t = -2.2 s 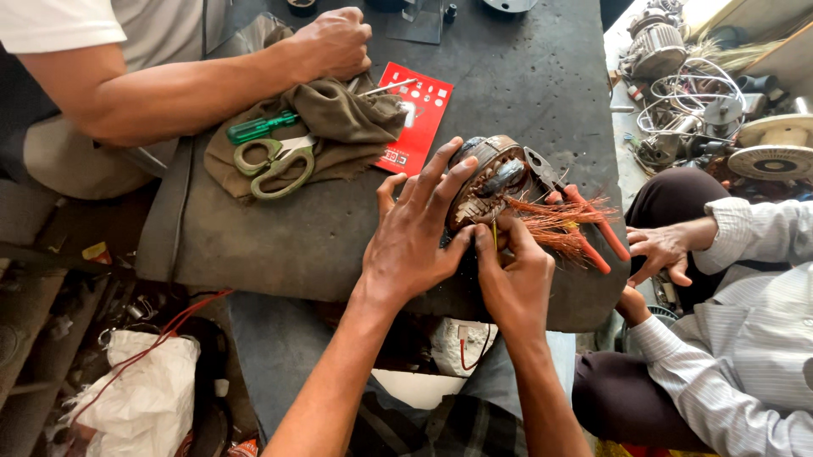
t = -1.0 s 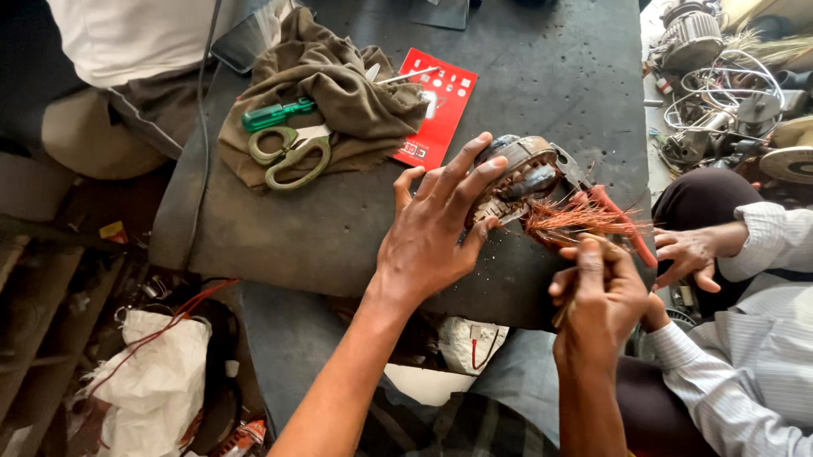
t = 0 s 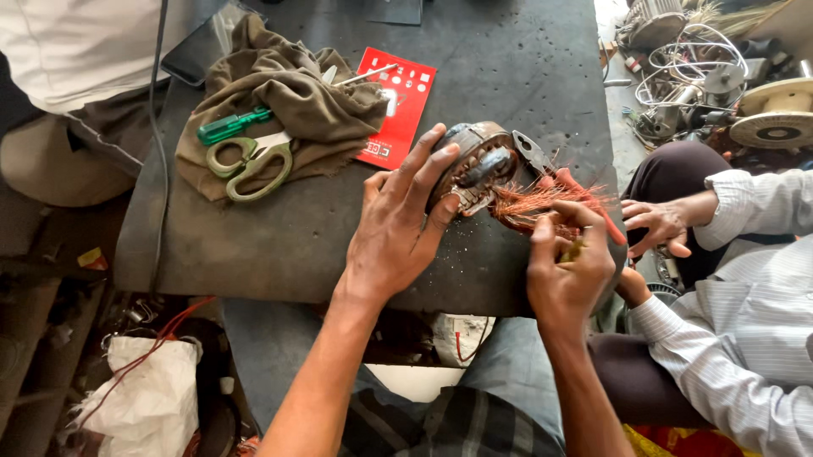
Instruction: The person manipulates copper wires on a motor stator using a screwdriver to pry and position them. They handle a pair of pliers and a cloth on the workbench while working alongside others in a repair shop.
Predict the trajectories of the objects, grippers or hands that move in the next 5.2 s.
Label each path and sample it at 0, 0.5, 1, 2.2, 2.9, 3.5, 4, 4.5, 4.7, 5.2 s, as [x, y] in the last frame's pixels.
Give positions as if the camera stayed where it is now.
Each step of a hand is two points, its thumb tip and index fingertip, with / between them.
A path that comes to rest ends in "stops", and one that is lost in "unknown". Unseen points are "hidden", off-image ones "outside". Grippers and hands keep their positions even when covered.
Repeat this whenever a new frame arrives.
motor stator with copper wires: [476, 165] [488, 170] [499, 174] [452, 158] [455, 157] [458, 158] [458, 159] [448, 161] [448, 153] [457, 153]
small yellow screwdriver: [570, 249] [496, 259] [506, 230] [488, 214] hidden hidden hidden [496, 216] [506, 226] [521, 269]
left hand: [454, 201]/[451, 148] [461, 214]/[461, 161] [470, 217]/[478, 164] [460, 181]/[434, 171] [465, 122]/[448, 106] [458, 119]/[446, 108] [460, 119]/[450, 110] [446, 106]/[443, 103] stops
right hand: [545, 218]/[563, 203] [495, 257]/[489, 227] [511, 233]/[516, 207] [492, 220]/[508, 215] [457, 242]/[465, 243] [566, 287]/[562, 281] [441, 230]/[462, 218] [463, 218]/[475, 222] [479, 234]/[490, 234] [491, 241]/[493, 219]

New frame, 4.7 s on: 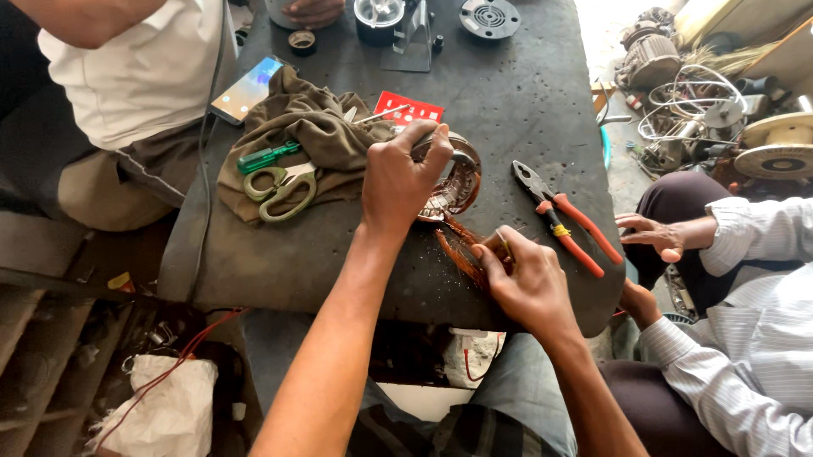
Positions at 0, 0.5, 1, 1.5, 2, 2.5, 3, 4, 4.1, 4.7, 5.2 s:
small yellow screwdriver: [504, 245] [515, 283] [468, 261] [566, 280] [495, 294] [435, 305] [553, 293] [551, 229] [608, 245] [469, 245] [463, 271]
left hand: [442, 132]/[439, 130] [446, 131]/[442, 132] [442, 129]/[437, 129] [442, 131]/[436, 128] [430, 128]/[425, 123] [430, 132]/[428, 126] [428, 132]/[424, 130] [426, 135]/[425, 134] [426, 135]/[425, 133] [446, 139]/[437, 138] [441, 131]/[436, 132]
right hand: [478, 252]/[489, 253] [487, 257]/[488, 236] [467, 266]/[453, 247] [539, 259]/[529, 246] [439, 247]/[455, 225] [432, 298]/[446, 295] [514, 262]/[520, 259] [548, 225]/[562, 224] [576, 225]/[590, 223] [459, 245]/[467, 230] [461, 254]/[460, 244]

